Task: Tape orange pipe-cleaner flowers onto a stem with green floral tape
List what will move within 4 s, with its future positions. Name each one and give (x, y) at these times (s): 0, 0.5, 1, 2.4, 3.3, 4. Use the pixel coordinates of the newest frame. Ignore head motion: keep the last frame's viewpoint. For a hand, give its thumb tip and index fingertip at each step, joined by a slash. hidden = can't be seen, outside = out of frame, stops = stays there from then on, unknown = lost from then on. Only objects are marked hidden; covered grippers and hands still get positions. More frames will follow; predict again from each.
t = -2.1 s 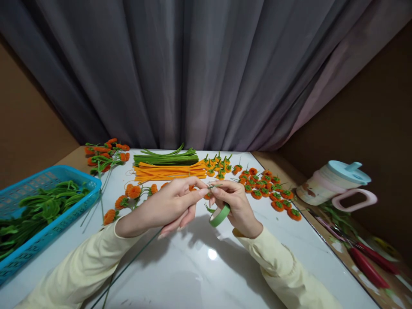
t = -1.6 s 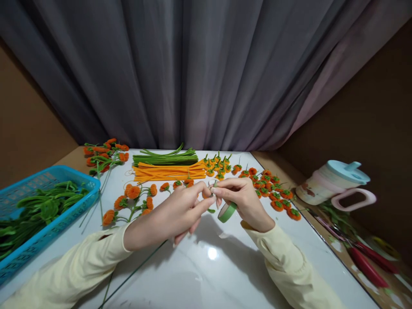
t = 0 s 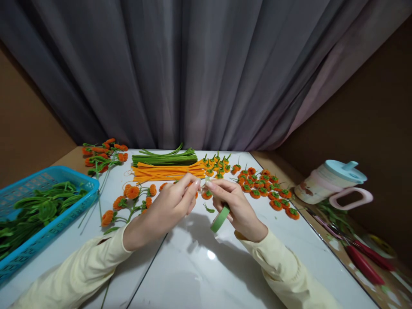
green floral tape roll: (220, 219) (219, 219) (221, 221) (216, 220) (213, 221) (207, 219)
long green stem wire: (162, 245) (157, 245) (155, 248) (157, 252) (159, 248) (166, 237)
left hand: (198, 184)/(194, 197) (197, 186)/(196, 196) (199, 189)/(201, 192) (197, 190)/(200, 198) (195, 199)/(202, 186) (197, 193)/(197, 203)
right hand: (209, 183)/(204, 190) (210, 181)/(207, 188) (209, 183)/(210, 187) (209, 189)/(212, 188) (204, 190)/(203, 194) (198, 196)/(198, 199)

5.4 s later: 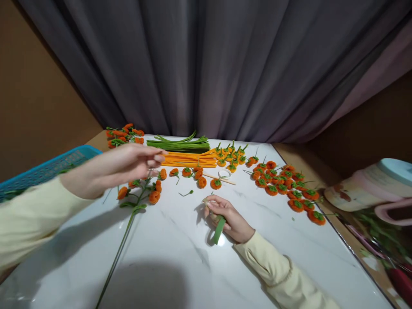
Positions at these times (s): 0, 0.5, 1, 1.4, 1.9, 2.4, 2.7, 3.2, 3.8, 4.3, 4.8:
green floral tape roll: (218, 229) (221, 225) (220, 220) (219, 220) (219, 222) stops
long green stem wire: hidden (168, 244) (170, 243) (166, 242) (160, 238) (158, 241) stops
right hand: (208, 203)/(206, 205) (212, 200)/(210, 202) (210, 201)/(210, 200) (207, 204)/(210, 203) (207, 207)/(211, 208) (206, 207)/(210, 210) (206, 210)/(211, 210) (206, 215)/(212, 212) (207, 211)/(212, 210) stops

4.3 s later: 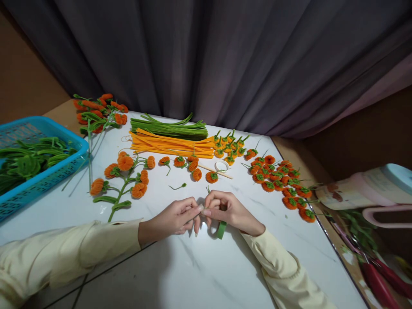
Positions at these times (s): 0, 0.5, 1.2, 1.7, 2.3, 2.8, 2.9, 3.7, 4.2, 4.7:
long green stem wire: (138, 252) (139, 252) (138, 252) (140, 252) (141, 253) (140, 254) (140, 253) (151, 239) (151, 244) (142, 253)
left hand: (204, 206)/(197, 217) (203, 204)/(197, 217) (202, 206)/(196, 215) (203, 206)/(196, 215) (203, 207)/(196, 216) (204, 206)/(197, 215) (204, 206)/(198, 215) (204, 211)/(202, 221) (205, 212)/(205, 222) (213, 220)/(202, 223)

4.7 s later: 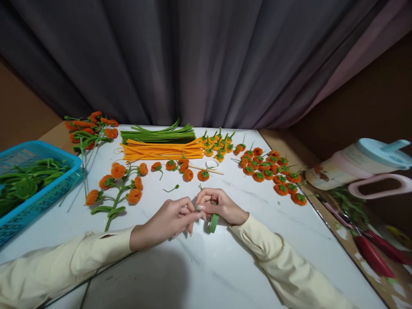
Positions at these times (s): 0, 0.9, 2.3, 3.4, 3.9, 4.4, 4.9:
long green stem wire: (136, 251) (133, 253) (192, 201) (192, 201) (192, 201) (191, 204) (196, 206)
left hand: (203, 214)/(193, 218) (200, 209)/(195, 208) (198, 201)/(197, 215) (198, 199)/(197, 214) (197, 199)/(195, 214) (198, 201)/(194, 220) (202, 207)/(196, 217)

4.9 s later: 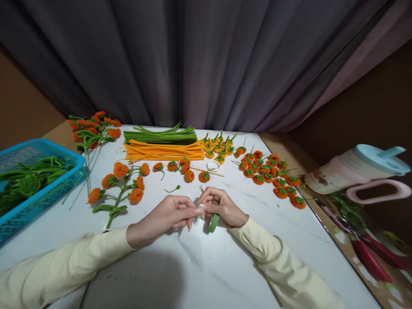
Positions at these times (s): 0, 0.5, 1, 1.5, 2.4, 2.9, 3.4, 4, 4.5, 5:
green floral tape roll: (213, 222) (213, 223) (214, 215) (215, 214) (214, 213) (215, 212) (218, 212) (220, 212) (219, 216) (220, 215)
long green stem wire: (198, 207) (196, 205) (122, 242) (151, 251) (140, 248) (144, 250) (142, 250) (136, 253) stops
left hand: (203, 208)/(197, 217) (197, 208)/(198, 209) (204, 185)/(199, 196) (206, 183)/(202, 190) (202, 185)/(193, 194) (201, 185)/(199, 189) (202, 185)/(197, 191) (204, 188)/(200, 192) (203, 188)/(198, 194) (203, 188)/(197, 194)
right hand: (201, 206)/(201, 205) (201, 204)/(203, 205) (205, 190)/(207, 192) (205, 187)/(208, 189) (203, 191)/(203, 194) (203, 191)/(204, 194) (202, 192)/(198, 187) (204, 193)/(203, 197) stops

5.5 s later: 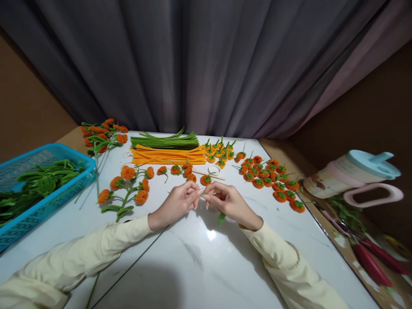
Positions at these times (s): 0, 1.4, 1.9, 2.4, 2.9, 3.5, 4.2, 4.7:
green floral tape roll: (221, 218) (222, 218) (225, 219) (228, 221) (228, 222) (222, 233) (225, 196) (231, 206)
long green stem wire: (145, 251) (136, 248) (141, 249) (140, 246) (141, 248) (125, 271) (144, 252) (122, 253)
left hand: (203, 190)/(200, 196) (199, 198)/(197, 203) (206, 210)/(204, 217) (212, 217)/(210, 229) (216, 219)/(213, 228) (204, 215)/(209, 226) (204, 188)/(206, 193) (208, 196)/(210, 205)
right hand: (203, 196)/(205, 197) (203, 198)/(210, 201) (205, 203)/(212, 206) (211, 209)/(214, 208) (212, 206)/(214, 205) (210, 206)/(211, 206) (222, 172)/(224, 170) (225, 168)/(223, 172)

